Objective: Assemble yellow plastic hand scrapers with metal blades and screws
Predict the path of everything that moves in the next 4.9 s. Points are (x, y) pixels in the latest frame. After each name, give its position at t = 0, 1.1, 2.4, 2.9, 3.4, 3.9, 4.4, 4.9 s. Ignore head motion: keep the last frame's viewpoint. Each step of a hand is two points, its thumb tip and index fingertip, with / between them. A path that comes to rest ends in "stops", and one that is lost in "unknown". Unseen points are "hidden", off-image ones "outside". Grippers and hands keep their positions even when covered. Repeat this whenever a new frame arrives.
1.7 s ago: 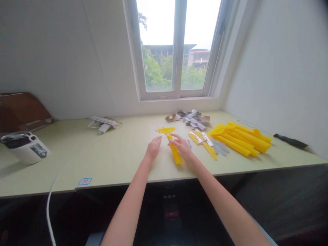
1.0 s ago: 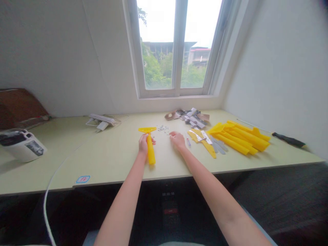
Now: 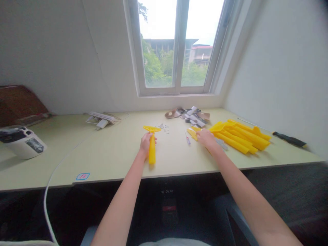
yellow plastic scraper handle: (152, 145) (154, 146) (156, 155) (156, 155) (156, 155) stops
metal scraper blade: hidden (194, 133) (164, 134) (164, 134) (164, 134) (169, 129) (163, 134) (162, 136)
left hand: (152, 133)/(154, 135) (156, 135)/(158, 136) (162, 134)/(161, 135) (162, 135)/(160, 135) (162, 135)/(161, 134) (161, 135)/(162, 136) (161, 135)/(161, 136) (159, 135)/(159, 137)
right hand: (198, 135)/(197, 136) (200, 132)/(200, 133) (171, 136)/(170, 135) (172, 137)/(170, 136) (171, 138)/(170, 137) (175, 134)/(174, 131) (170, 137)/(169, 139) (170, 138)/(169, 140)

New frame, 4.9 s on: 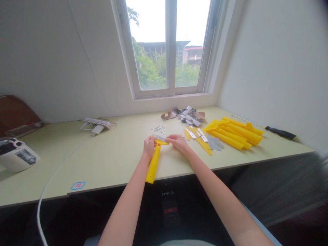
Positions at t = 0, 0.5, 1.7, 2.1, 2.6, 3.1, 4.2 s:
left hand: (156, 137)/(156, 139) (157, 137)/(157, 138) (156, 137)/(156, 140) (157, 136)/(156, 139) (156, 138)/(155, 139) (149, 137)/(148, 139) (157, 139)/(155, 140)
right hand: (167, 140)/(166, 142) (165, 140)/(164, 141) (166, 141)/(168, 144) (167, 141)/(170, 145) (165, 140)/(167, 145) (172, 138)/(168, 137) (192, 129)/(190, 127)

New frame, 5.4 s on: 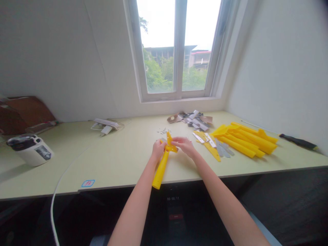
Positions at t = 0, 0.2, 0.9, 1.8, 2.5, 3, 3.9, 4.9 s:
yellow plastic scraper handle: (162, 167) (162, 167) (161, 166) hidden (161, 167) (162, 165) (164, 162) (162, 159)
yellow plastic clamp plate: (170, 140) (172, 139) (169, 144) (168, 144) (167, 144) (166, 145) (168, 142) (162, 139)

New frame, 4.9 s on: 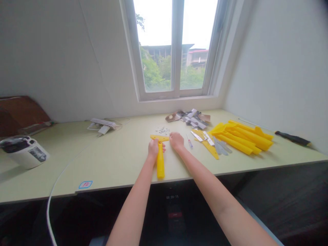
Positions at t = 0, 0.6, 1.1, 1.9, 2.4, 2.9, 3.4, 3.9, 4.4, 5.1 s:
yellow plastic clamp plate: (160, 138) (165, 141) (166, 143) (160, 139) stops
left hand: (158, 139)/(160, 140) (164, 142)/(166, 143) (166, 143)/(168, 145) (159, 139)/(161, 141) (158, 139)/(161, 140) (160, 140)/(162, 141) stops
right hand: (171, 136)/(170, 137) (170, 134)/(169, 134) (164, 139)/(164, 138) (173, 135)/(170, 135) (171, 138)/(169, 138) (166, 138)/(166, 138) stops

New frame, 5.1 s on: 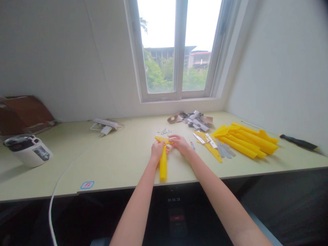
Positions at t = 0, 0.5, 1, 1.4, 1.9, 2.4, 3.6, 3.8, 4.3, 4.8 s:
yellow plastic scraper handle: (163, 161) (165, 165) (164, 161) (160, 153) (153, 150) (155, 152) (160, 155) stops
yellow plastic clamp plate: (163, 139) (163, 140) (163, 140) (162, 130) (161, 132) (160, 134) (167, 137) stops
small screwdriver: (193, 145) (193, 145) (193, 145) (193, 145) (193, 145) (193, 145) hidden hidden (189, 136) (183, 137)
left hand: (165, 142)/(165, 142) (170, 151)/(170, 141) (168, 150)/(171, 141) (161, 141)/(162, 133) (152, 137)/(149, 133) (158, 139)/(155, 133) (166, 142)/(163, 135) (166, 142)/(162, 135) (166, 142)/(163, 136) (168, 143)/(165, 137)
right hand: (169, 141)/(169, 138) (171, 141)/(171, 137) (171, 140)/(171, 136) (173, 133)/(170, 134) (157, 140)/(156, 141) (173, 134)/(172, 134) (175, 134)/(173, 133) (188, 137)/(187, 137) (191, 140)/(189, 140) (186, 139)/(182, 138)

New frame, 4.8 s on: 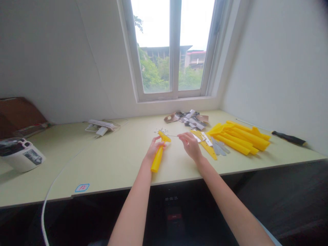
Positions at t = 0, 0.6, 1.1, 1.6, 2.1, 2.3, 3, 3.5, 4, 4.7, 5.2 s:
right hand: (182, 138)/(177, 137) (181, 138)/(176, 138) (182, 137)/(178, 134) (183, 137)/(182, 135) (184, 136)/(183, 136) (184, 136)/(184, 136) (184, 136)/(184, 137) stops

